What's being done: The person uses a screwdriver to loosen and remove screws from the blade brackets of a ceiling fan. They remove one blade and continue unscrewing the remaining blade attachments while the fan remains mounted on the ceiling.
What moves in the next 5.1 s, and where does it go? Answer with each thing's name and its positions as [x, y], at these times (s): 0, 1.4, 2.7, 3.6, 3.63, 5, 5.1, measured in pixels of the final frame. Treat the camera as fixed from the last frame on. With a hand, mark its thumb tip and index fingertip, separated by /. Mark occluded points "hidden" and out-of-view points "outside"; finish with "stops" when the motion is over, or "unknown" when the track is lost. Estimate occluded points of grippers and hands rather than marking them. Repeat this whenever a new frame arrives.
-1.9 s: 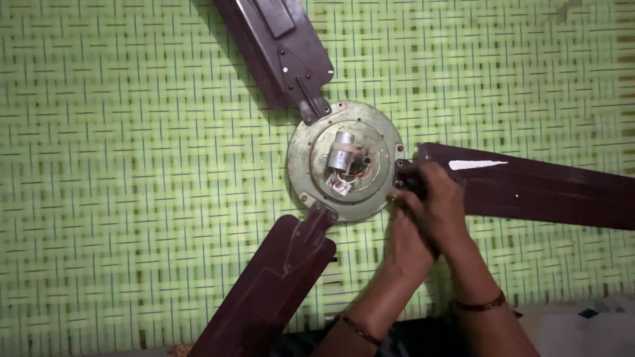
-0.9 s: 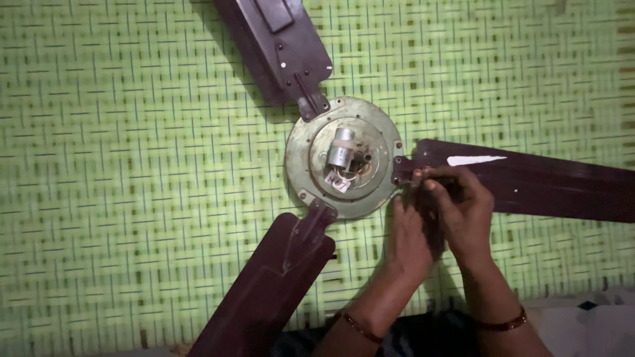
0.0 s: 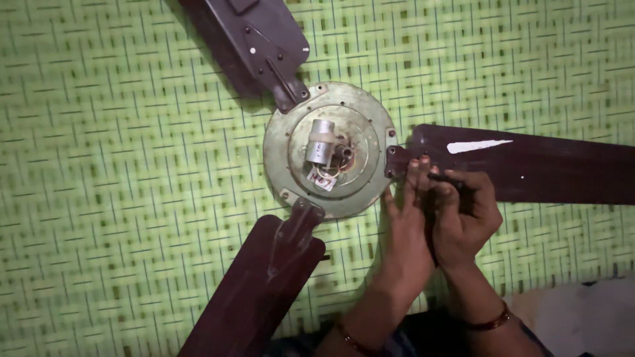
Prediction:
dark-handled screwdriver: [443, 178] [423, 181] [421, 184] [420, 186] stops
left hand: [428, 224]/[439, 171] [449, 215]/[434, 169] [456, 208]/[432, 167] [451, 212]/[429, 167] [452, 210]/[429, 167] [450, 222]/[432, 171] [451, 217]/[432, 168]
right hand: [448, 183]/[450, 178] [423, 180]/[427, 178] [438, 200]/[433, 185] [428, 190]/[441, 194] [429, 190]/[442, 195] [432, 195]/[439, 184] [432, 195]/[439, 184]

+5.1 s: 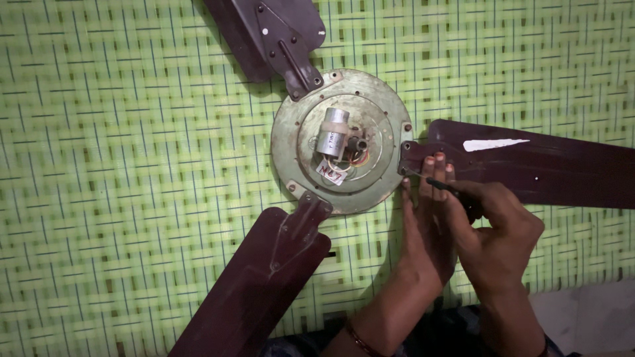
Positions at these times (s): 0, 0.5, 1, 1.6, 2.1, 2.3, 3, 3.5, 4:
left hand: [461, 217]/[446, 166] [465, 221]/[455, 172] [468, 210]/[449, 167] [470, 213]/[446, 167] [465, 225]/[448, 170] [468, 210]/[445, 170] [474, 212]/[445, 165] [470, 213]/[448, 167] [468, 214]/[447, 168]
right hand: [448, 194]/[456, 183] [446, 195]/[451, 181] [434, 195]/[445, 188] [442, 187]/[453, 187] [447, 202]/[449, 184] [447, 200]/[449, 185] [441, 198]/[451, 188] [441, 204]/[444, 189] [437, 206]/[444, 189]

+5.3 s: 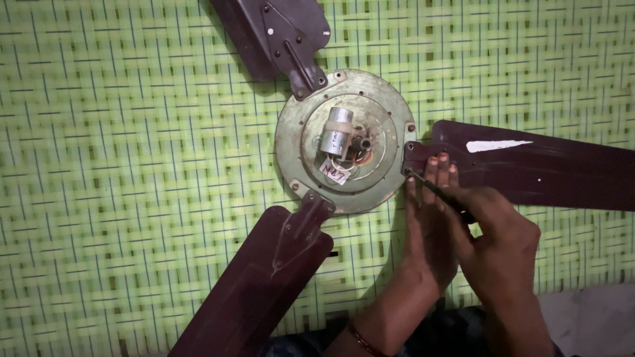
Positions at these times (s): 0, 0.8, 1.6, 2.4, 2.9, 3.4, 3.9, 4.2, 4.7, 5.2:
left hand: [464, 221]/[450, 174] [472, 212]/[450, 168] [470, 216]/[455, 171] [472, 209]/[448, 168] [469, 218]/[453, 170] [469, 212]/[448, 172] [471, 208]/[452, 168] [473, 211]/[451, 167] [473, 214]/[453, 171] [470, 208]/[449, 169]
right hand: [442, 206]/[447, 190] [443, 196]/[455, 193] [443, 198]/[451, 188] [440, 198]/[450, 190] [448, 206]/[450, 187] [451, 191]/[459, 184] [451, 184]/[461, 195] [454, 185]/[460, 185] [457, 198]/[460, 183] [446, 191]/[467, 206]

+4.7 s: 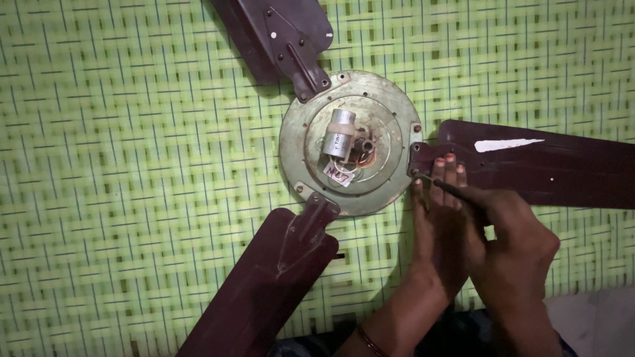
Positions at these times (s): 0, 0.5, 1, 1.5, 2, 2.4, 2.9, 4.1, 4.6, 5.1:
dark-handled screwdriver: [450, 189] [441, 191] [440, 192] [437, 194] [448, 192] [450, 189] [448, 189] stops
left hand: [479, 217]/[458, 173] [476, 211]/[454, 172] [477, 214]/[453, 171] [479, 215]/[456, 173] [472, 220]/[460, 173] [468, 225]/[456, 171] [474, 220]/[458, 173] [480, 214]/[460, 172] [477, 209]/[456, 170] [470, 209]/[454, 169]
right hand: [461, 203]/[464, 188] [450, 196]/[472, 210] [453, 194]/[474, 217] [449, 193]/[462, 216] [445, 201]/[454, 186] [458, 195]/[463, 185] [455, 196]/[455, 182] [447, 195]/[454, 187] [448, 199]/[457, 189] [453, 208]/[453, 188]

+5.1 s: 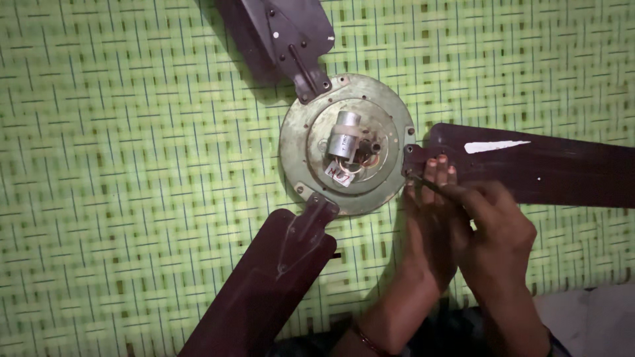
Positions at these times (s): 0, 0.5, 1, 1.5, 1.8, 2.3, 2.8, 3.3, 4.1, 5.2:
left hand: [465, 207]/[449, 168] [466, 210]/[447, 167] [472, 210]/[448, 169] [469, 213]/[457, 173] [471, 208]/[448, 173] [472, 204]/[451, 166] [473, 211]/[451, 170] [467, 220]/[451, 173] [472, 212]/[451, 168] [469, 207]/[451, 168]
right hand: [448, 205]/[448, 186] [443, 192]/[460, 199] [449, 185]/[464, 208] [446, 195]/[455, 187] [451, 202]/[453, 186] [447, 190]/[459, 207] [451, 190]/[460, 183] [456, 198]/[461, 185] [452, 193]/[460, 185] [445, 202]/[451, 191]

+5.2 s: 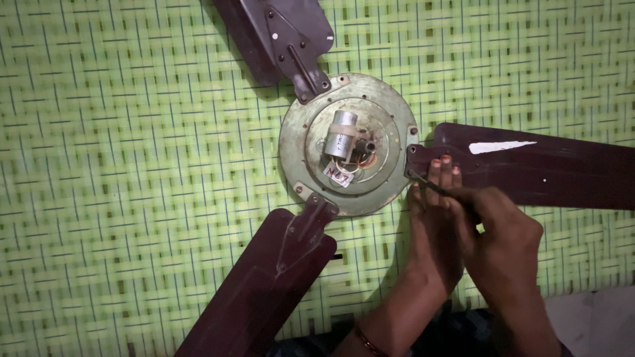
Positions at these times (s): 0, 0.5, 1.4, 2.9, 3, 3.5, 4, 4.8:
left hand: [470, 208]/[453, 168] [471, 209]/[451, 166] [470, 219]/[454, 170] [482, 223]/[454, 170] [477, 222]/[450, 171] [485, 219]/[451, 167] [481, 225]/[461, 172] [482, 217]/[451, 169]
right hand: [447, 203]/[453, 191] [453, 186]/[472, 201] [450, 198]/[454, 184] [448, 196]/[456, 188] [447, 193]/[457, 190] [445, 189]/[463, 206] [448, 197]/[458, 186] [445, 192]/[460, 192]

